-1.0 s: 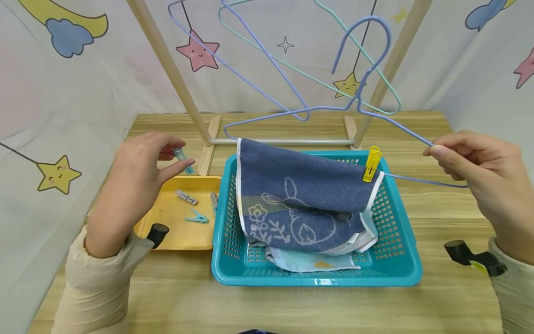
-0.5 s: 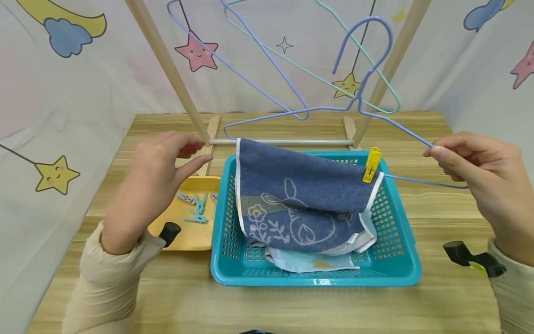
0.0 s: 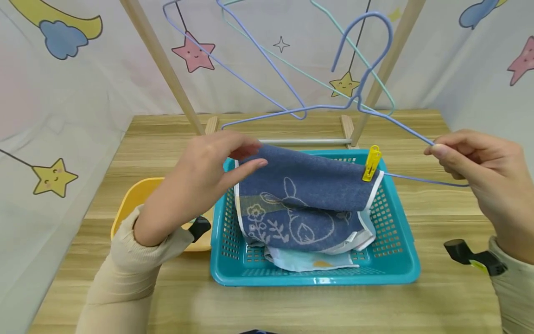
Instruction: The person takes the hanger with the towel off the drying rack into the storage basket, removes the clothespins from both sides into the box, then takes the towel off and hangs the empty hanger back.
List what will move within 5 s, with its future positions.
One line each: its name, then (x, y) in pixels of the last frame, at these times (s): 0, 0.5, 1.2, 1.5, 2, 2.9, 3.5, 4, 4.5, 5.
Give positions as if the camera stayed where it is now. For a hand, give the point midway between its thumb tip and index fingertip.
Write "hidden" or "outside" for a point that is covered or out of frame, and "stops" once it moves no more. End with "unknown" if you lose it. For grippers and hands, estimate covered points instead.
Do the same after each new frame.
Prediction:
blue wire hanger: (357, 96) (356, 97) (346, 101) (343, 102) (340, 103) (337, 103) (339, 100) stops
dark blue rabbit towel: (302, 197) (303, 198) (307, 209) (308, 210) (308, 211) (305, 208) (300, 199) stops
yellow clothespin: (372, 163) (371, 164) (369, 166) (367, 165) (366, 165) (356, 166) (312, 140) (243, 140) (192, 158) (172, 174)
left hand: (258, 160) (301, 156) (362, 155) (368, 163) (369, 166) (357, 161) (316, 145) (248, 143) (196, 153) (175, 168)
right hand: (424, 151) (426, 152) (424, 152) (424, 151) (420, 153) (413, 152) stops

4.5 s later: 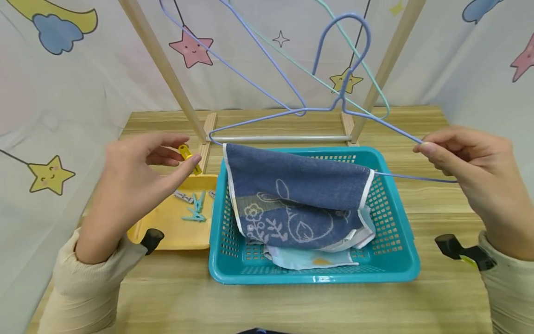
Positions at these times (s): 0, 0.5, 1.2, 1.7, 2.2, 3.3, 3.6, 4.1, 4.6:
blue wire hanger: (342, 97) (342, 97) (343, 97) (344, 97) (344, 96) (347, 98) (346, 97) (342, 101) (335, 118)
yellow clothespin: (189, 158) (169, 173) (207, 209) (207, 209) hidden hidden hidden hidden hidden
left hand: (193, 152) (172, 167) (193, 158) (226, 157) (271, 163) (306, 166) (307, 164) (307, 158) (299, 142)
right hand: (414, 149) (414, 149) (415, 150) (417, 148) (419, 149) (422, 151) (420, 151) (413, 154) (404, 164)

